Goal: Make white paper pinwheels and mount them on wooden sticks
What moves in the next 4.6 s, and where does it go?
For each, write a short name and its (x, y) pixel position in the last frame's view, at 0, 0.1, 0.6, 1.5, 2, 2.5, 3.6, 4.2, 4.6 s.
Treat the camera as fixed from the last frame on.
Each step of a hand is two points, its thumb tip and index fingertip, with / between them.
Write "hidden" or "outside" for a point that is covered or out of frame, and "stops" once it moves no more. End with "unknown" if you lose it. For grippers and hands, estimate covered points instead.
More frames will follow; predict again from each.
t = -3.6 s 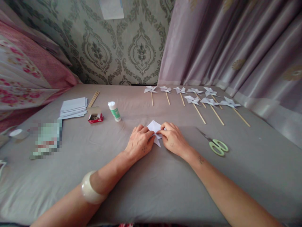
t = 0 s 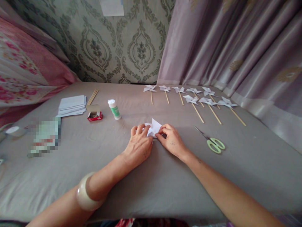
right hand: (156, 134)/(158, 136) (157, 133)/(158, 136) (156, 131)/(157, 134) (155, 132)/(157, 134) (155, 132)/(157, 134) (159, 128)/(158, 129) (158, 133)/(152, 135) stops

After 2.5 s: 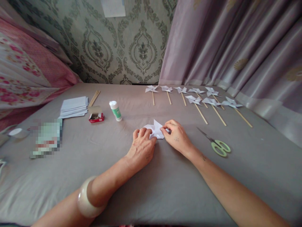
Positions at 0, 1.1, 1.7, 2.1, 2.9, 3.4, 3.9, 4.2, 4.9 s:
left hand: (153, 143)/(156, 141) (153, 143)/(157, 140) (153, 143)/(156, 140) (153, 142)/(156, 140) (149, 136)/(147, 135) (142, 124)/(143, 124) (142, 122)/(143, 121) (149, 128)/(150, 127) (155, 143)/(152, 145)
right hand: (162, 129)/(160, 131) (161, 135)/(154, 136) (160, 133)/(154, 133) (159, 133)/(153, 134) (170, 124)/(166, 121) (170, 127)/(165, 121) (159, 136)/(157, 138) (158, 138)/(158, 141) (158, 137)/(156, 139)

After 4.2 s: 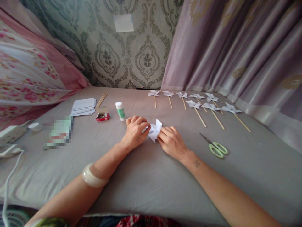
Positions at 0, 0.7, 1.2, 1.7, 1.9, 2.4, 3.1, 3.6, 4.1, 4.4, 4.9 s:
left hand: (150, 127)/(151, 127) (154, 141)/(152, 144) (155, 140)/(153, 142) (155, 140)/(155, 140) (154, 140)/(155, 140) (154, 140)/(156, 139) (154, 140)/(155, 140) (154, 140)/(155, 140) (150, 132)/(152, 134) (141, 124)/(145, 123) (139, 123)/(143, 122)
right hand: (158, 137)/(158, 140) (158, 136)/(156, 139) (158, 135)/(158, 132) (159, 133)/(158, 131) (159, 133)/(158, 131) (159, 133)/(158, 131) (161, 133)/(157, 131) (159, 135)/(154, 133) (159, 135)/(154, 136) (163, 131)/(155, 130) (162, 129)/(158, 128)

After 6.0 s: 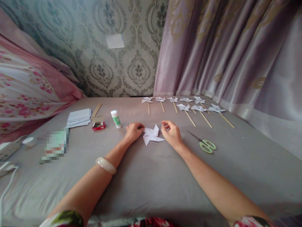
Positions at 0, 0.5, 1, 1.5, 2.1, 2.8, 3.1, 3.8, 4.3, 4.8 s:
white paper pinwheel: (152, 135) (152, 135) (151, 124) (158, 127) (152, 138) stops
small metal thumbtack: hidden hidden hidden hidden hidden hidden hidden hidden (123, 135) (149, 131)
left hand: (143, 128)/(144, 128) (145, 130)/(147, 129) (141, 122)/(143, 122) (147, 126)/(149, 125) (99, 118)/(101, 118) (98, 127)/(101, 129) (98, 128)/(100, 128) (96, 125)/(98, 126) (123, 132)/(123, 133) (149, 132)/(149, 135)
right hand: (163, 126)/(161, 123) (163, 126)/(161, 124) (162, 121)/(160, 123) (156, 128)/(156, 126) (159, 129)/(164, 125) (140, 161)/(147, 166) (140, 163)/(145, 166) (140, 161)/(144, 164) (146, 144)/(143, 145) (150, 132)/(149, 131)

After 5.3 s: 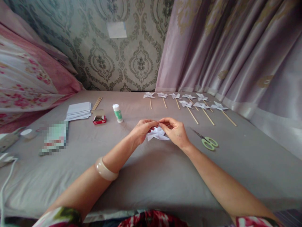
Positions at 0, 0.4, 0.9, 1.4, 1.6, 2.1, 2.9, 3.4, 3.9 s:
white paper pinwheel: (157, 134) (157, 134) (159, 134) (158, 129) (155, 122) (155, 120) stops
small metal thumbtack: (158, 122) (162, 124) (163, 122) (166, 118) (167, 117) (160, 124) stops
left hand: (160, 124)/(159, 126) (152, 123)/(151, 127) (155, 133)/(151, 133) (156, 127)/(152, 126) (153, 123)/(148, 121) (156, 122)/(153, 121) (158, 122)/(157, 122) (158, 122)/(158, 123) (160, 124)/(160, 124)
right hand: (159, 124)/(158, 124) (161, 124)/(163, 124) (162, 123)/(162, 123) (165, 119)/(166, 119) (167, 117)/(168, 117) (162, 123)/(161, 123) stops

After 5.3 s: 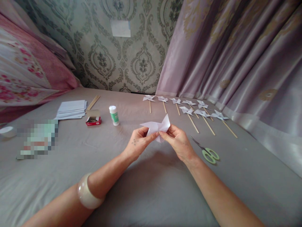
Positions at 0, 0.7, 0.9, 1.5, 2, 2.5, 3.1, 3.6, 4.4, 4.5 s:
white paper pinwheel: (158, 129) (157, 133) (157, 134) (155, 135) (155, 137) (154, 138) (152, 132) (153, 132) (151, 129) (151, 129)
small metal thumbtack: (159, 132) (157, 134) (156, 134) (156, 135) (155, 136) (155, 137) (152, 131) (152, 132) (151, 129) (152, 129)
left hand: (161, 134)/(159, 134) (159, 135)/(159, 134) (158, 136)/(158, 133) (158, 138)/(156, 136) (157, 139)/(154, 136) (156, 139)/(153, 137) (152, 129)/(152, 130) (155, 129)/(154, 132) (155, 131)/(155, 129) (156, 132)/(156, 129)
right hand: (159, 132)/(161, 127) (157, 134)/(157, 132) (156, 134)/(157, 132) (155, 136)/(155, 134) (155, 137)/(154, 135) (155, 137)/(154, 136) (161, 132)/(160, 126) (158, 135)/(159, 136) (157, 135)/(157, 133) (157, 135)/(157, 134)

